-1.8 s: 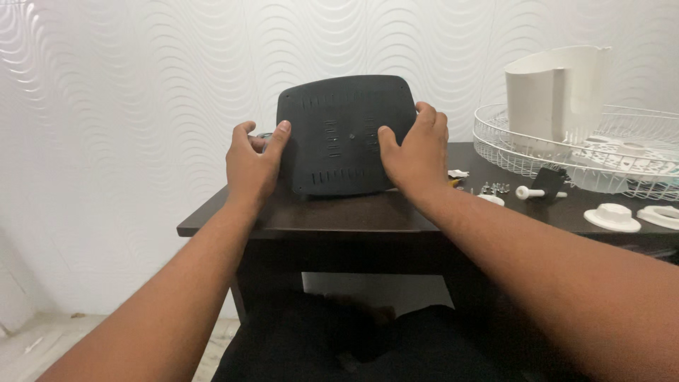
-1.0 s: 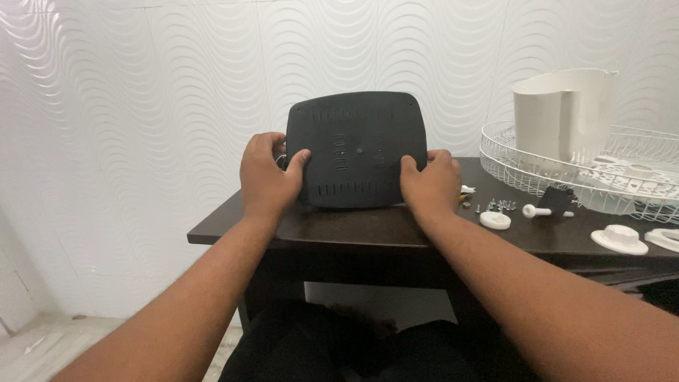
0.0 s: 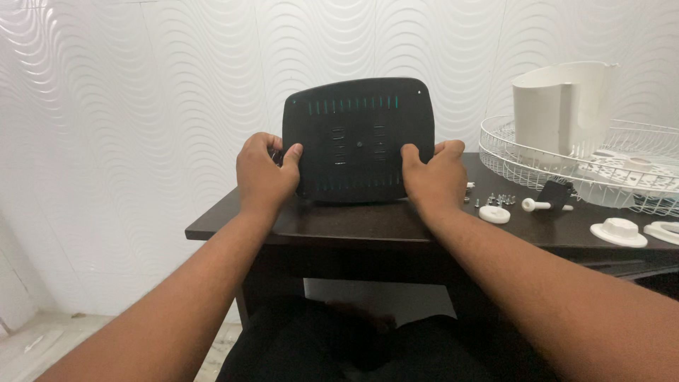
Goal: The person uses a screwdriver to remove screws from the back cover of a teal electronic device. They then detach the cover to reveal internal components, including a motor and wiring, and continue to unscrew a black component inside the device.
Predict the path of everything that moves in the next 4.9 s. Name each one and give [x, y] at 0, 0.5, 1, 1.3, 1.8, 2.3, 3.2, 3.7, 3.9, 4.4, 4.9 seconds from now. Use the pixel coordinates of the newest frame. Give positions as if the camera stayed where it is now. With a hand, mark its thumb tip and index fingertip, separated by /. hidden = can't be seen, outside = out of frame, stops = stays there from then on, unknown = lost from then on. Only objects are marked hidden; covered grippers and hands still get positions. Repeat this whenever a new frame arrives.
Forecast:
right hand: [408, 151]/[440, 153] [404, 147]/[439, 148] [412, 139]/[435, 145] [420, 135]/[436, 142] [420, 137]/[430, 147] stops

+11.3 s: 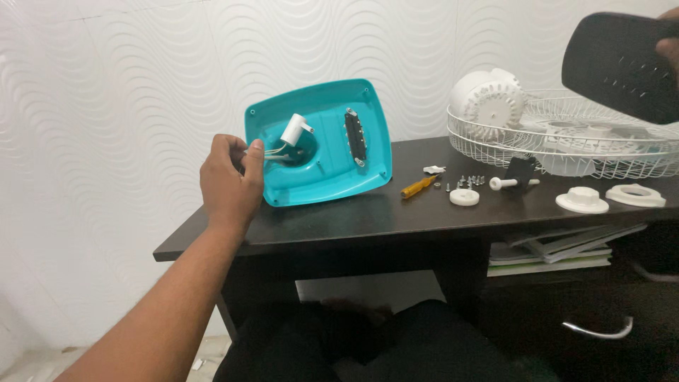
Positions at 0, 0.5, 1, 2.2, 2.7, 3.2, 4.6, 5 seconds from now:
yellow-handled screwdriver: [420, 186] [420, 186] [420, 186] hidden hidden [377, 184] [382, 166] [377, 179]
left hand: [258, 143]/[245, 152] [260, 144]/[245, 151] [259, 150]/[243, 148] [253, 152]/[240, 148] [270, 150]/[257, 132] [333, 173]/[324, 158] [340, 186]/[327, 162] [337, 183]/[323, 156]

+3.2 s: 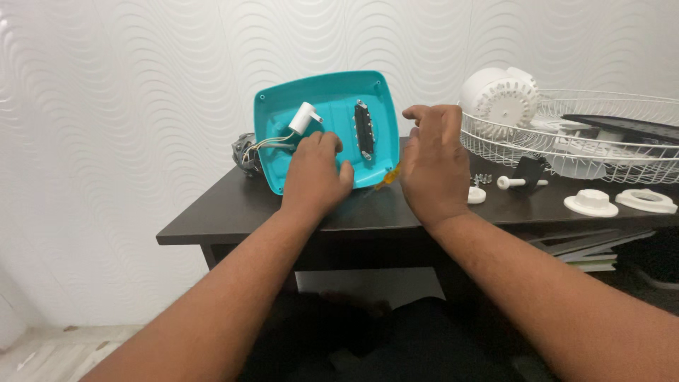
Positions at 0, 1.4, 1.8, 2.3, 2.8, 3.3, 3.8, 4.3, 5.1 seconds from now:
teal plastic fan base: [328, 132] [333, 127] [336, 133] [335, 136] [336, 127] [362, 118] [346, 121] [327, 129] [331, 137]
yellow-handled screwdriver: [390, 177] [395, 160] [389, 173] [379, 180] [387, 166] [427, 148] [403, 158] [382, 160] [388, 177]
left hand: [345, 165]/[337, 150] [350, 178]/[339, 154] [348, 175]/[335, 148] [349, 181]/[335, 153] [358, 189]/[336, 146] [381, 181]/[360, 130] [368, 181]/[347, 135] [346, 183]/[329, 150] [359, 176]/[316, 173]
right hand: [413, 138]/[411, 117] [390, 165]/[394, 160] [389, 173]/[393, 170] [377, 183]/[384, 179] [382, 172]/[395, 165] [420, 151]/[431, 147] [399, 163]/[408, 154] [390, 164]/[398, 174] [396, 174]/[391, 181]

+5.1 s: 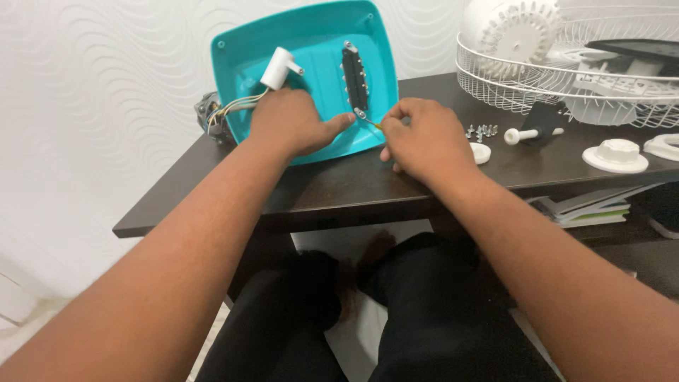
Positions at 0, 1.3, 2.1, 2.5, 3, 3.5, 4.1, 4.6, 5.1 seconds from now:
teal plastic fan base: [307, 82] [322, 93] [323, 89] [316, 86] stops
yellow-handled screwdriver: [379, 126] [398, 143] [384, 125] [382, 123] [393, 119] [411, 116] [403, 115] stops
left hand: [348, 127]/[298, 130] [339, 120]/[313, 116] [338, 110]/[314, 124] stops
right hand: [390, 120]/[385, 129] [390, 124]/[387, 137] [387, 119]/[390, 126] [387, 131]/[395, 126] [388, 123]/[390, 104] [396, 114]/[403, 114] [390, 121]/[398, 110] stops

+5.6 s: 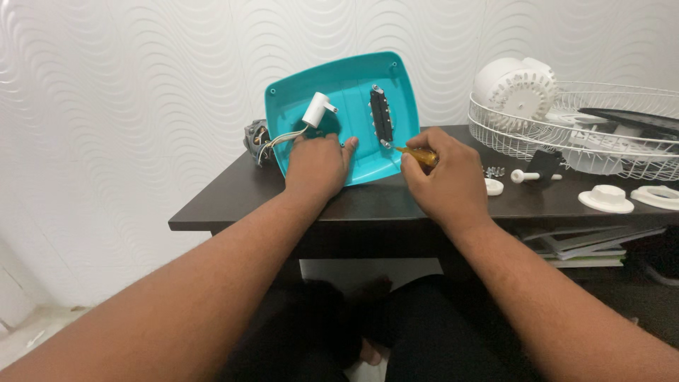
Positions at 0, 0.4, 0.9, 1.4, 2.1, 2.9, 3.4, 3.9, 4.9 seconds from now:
right hand: [407, 156]/[412, 146] [403, 144]/[412, 151] [402, 142]/[414, 152] [403, 145]/[413, 153] [400, 154]/[409, 150] [404, 153]/[408, 150] [401, 155]/[404, 151] [403, 157]/[404, 150] [398, 162]/[399, 153]

